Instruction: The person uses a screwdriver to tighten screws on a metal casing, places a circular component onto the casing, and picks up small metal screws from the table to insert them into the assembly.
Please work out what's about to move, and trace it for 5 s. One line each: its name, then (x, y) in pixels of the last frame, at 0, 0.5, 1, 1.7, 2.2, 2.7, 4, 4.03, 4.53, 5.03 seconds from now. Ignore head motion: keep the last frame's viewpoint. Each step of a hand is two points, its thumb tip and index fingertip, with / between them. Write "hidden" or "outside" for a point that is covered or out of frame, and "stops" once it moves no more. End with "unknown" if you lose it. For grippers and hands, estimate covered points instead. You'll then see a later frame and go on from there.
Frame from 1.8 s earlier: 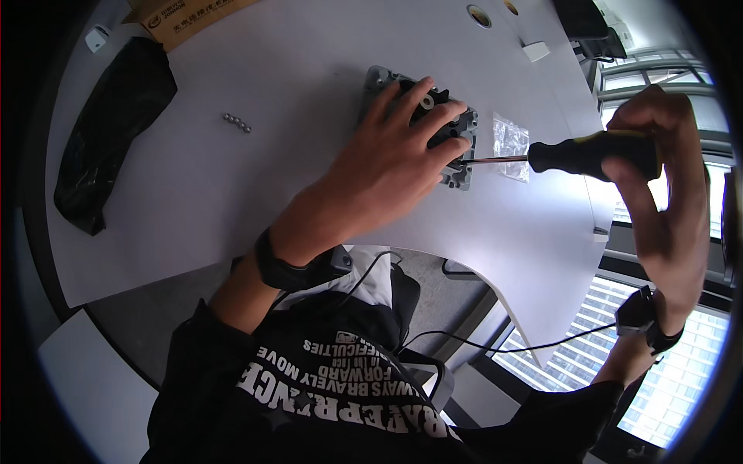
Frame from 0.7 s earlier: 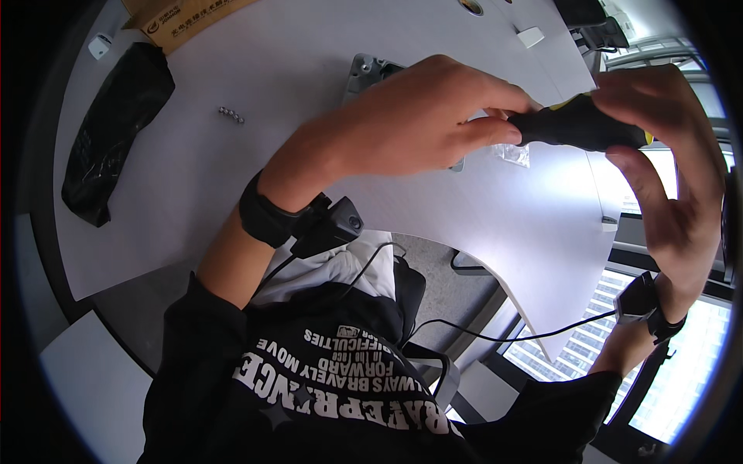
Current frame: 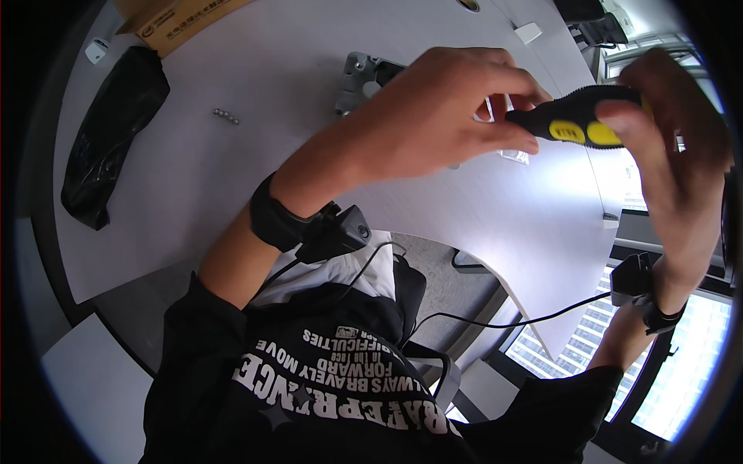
black and yellow screwdriver: (555, 121) (554, 121) (552, 120) (553, 131) (549, 123) (548, 128) (549, 120) (545, 119) (543, 123) (537, 122)
left hand: (525, 144)/(534, 106) (527, 139)/(531, 105) (520, 152)/(527, 112) (528, 154)/(551, 109) (516, 143)/(542, 107) (514, 152)/(533, 113) (507, 139)/(536, 104) (506, 141)/(536, 106) (486, 144)/(516, 88) (402, 142)/(436, 86)
right hand: (623, 121)/(613, 72) (624, 122)/(617, 85) (618, 139)/(610, 93) (610, 131)/(592, 90) (592, 131)/(598, 78) (583, 145)/(602, 92) (606, 145)/(604, 91) (601, 138)/(605, 87) (609, 142)/(594, 89) (577, 137)/(586, 60)

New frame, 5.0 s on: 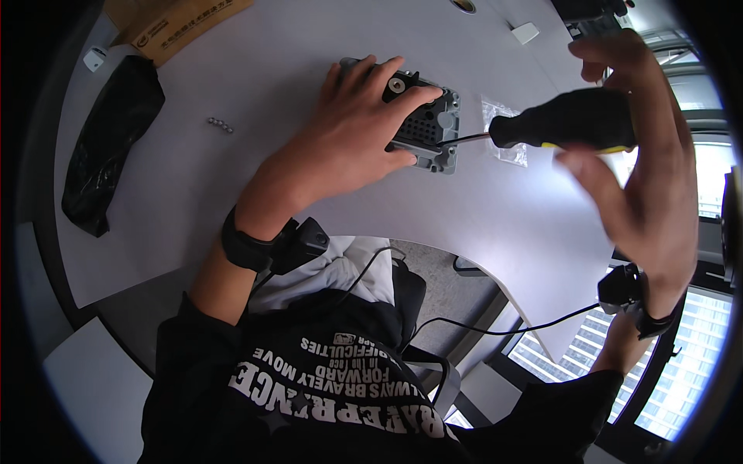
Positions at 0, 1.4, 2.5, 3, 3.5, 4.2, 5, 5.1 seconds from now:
left hand: (399, 147)/(432, 90) (410, 148)/(437, 88) (414, 127)/(434, 92) (416, 133)/(435, 89) (418, 137)/(434, 90) (415, 140)/(434, 93) (414, 153)/(434, 94) (414, 153)/(432, 93)
right hand: (576, 141)/(584, 60) (573, 151)/(570, 65) (597, 131)/(581, 74) (602, 164)/(571, 106) (580, 138)/(567, 76) (576, 163)/(547, 138) (659, 104)/(615, 151) (658, 100)/(615, 153)

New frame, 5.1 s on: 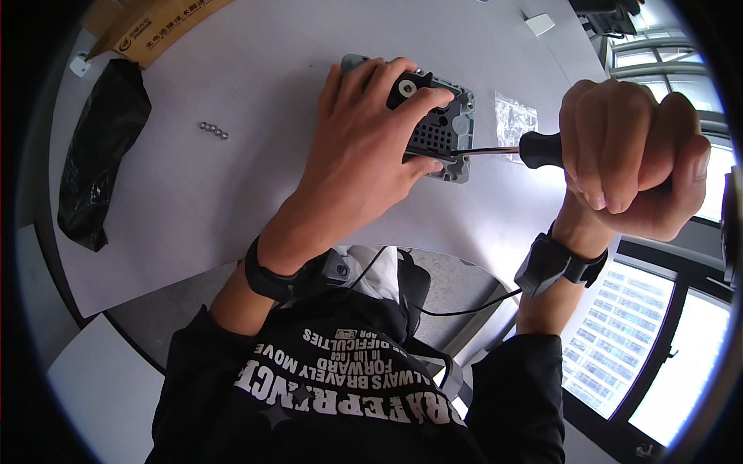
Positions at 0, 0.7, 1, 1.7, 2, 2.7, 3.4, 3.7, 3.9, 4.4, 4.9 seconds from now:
black and yellow screwdriver: (550, 150) (552, 154) (553, 150) (553, 146) (559, 141) (550, 142) (554, 151) (555, 149) (556, 155) (555, 153) (596, 202)
right hand: (698, 154)/(641, 190) (700, 131)/(651, 172) (697, 119)/(648, 151) (699, 204)/(648, 207) (695, 175)/(654, 193) (694, 175)/(644, 195) (695, 158)/(658, 170) (696, 146)/(658, 170) (700, 147)/(655, 174) (703, 147)/(653, 167) (704, 278)/(674, 253)

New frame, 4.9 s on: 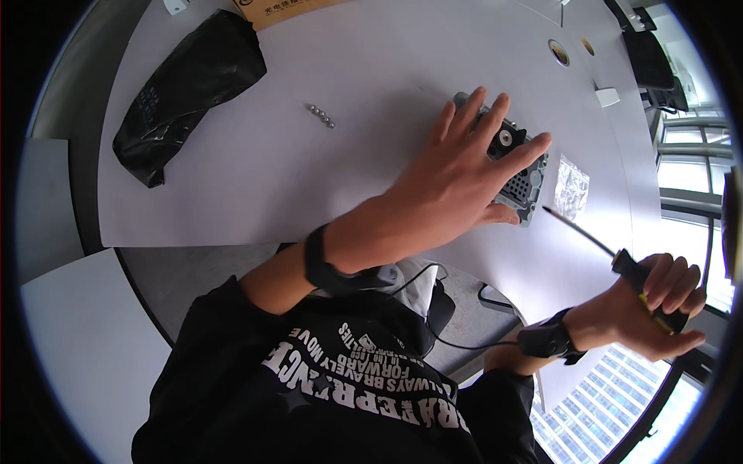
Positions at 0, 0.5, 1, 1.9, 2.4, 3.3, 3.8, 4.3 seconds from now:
black and yellow screwdriver: (623, 264) (565, 297) (559, 306) (554, 301) (553, 304) (550, 308) stops
small metal screw: hidden (330, 122) (358, 131) hidden hidden (461, 166) hidden hidden
left hand: (501, 196)/(536, 137) (314, 132)/(324, 109) (348, 135)/(352, 127) (456, 164)/(462, 153) (455, 162)/(461, 151) (444, 159)/(459, 155) (446, 160)/(465, 156) (435, 159)/(459, 154)
right hand: (696, 340)/(676, 316) (642, 330)/(617, 330) (626, 343)/(604, 345) (621, 325)/(605, 327) (621, 328)/(602, 332) (618, 336)/(597, 341) (616, 341)/(596, 344) (616, 345)/(593, 349)

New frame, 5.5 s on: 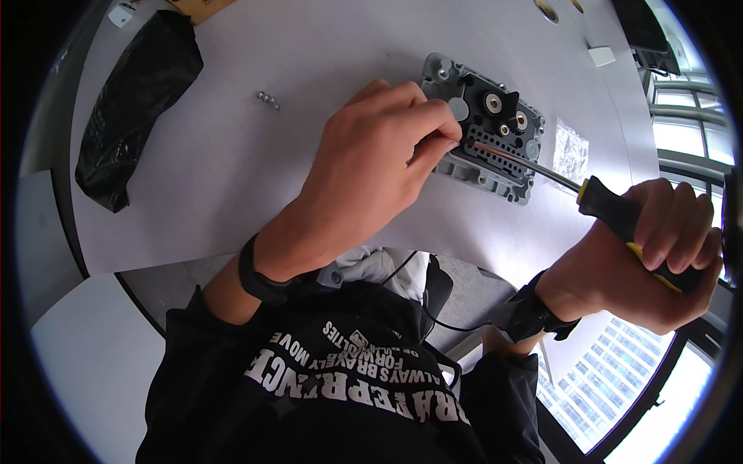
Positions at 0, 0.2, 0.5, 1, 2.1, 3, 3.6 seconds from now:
black and yellow screwdriver: (597, 200) (590, 199) (591, 188) (593, 142) (588, 123) (590, 104) (598, 106)
left hand: (440, 135)/(444, 130) (437, 135)/(443, 131) (438, 134)/(446, 129) (439, 130)/(452, 122) (499, 144)/(531, 92) (564, 169)/(576, 80) (571, 138)/(586, 64)
right hand: (706, 271)/(688, 274) (706, 273)/(691, 271) (715, 267)/(694, 255) unknown

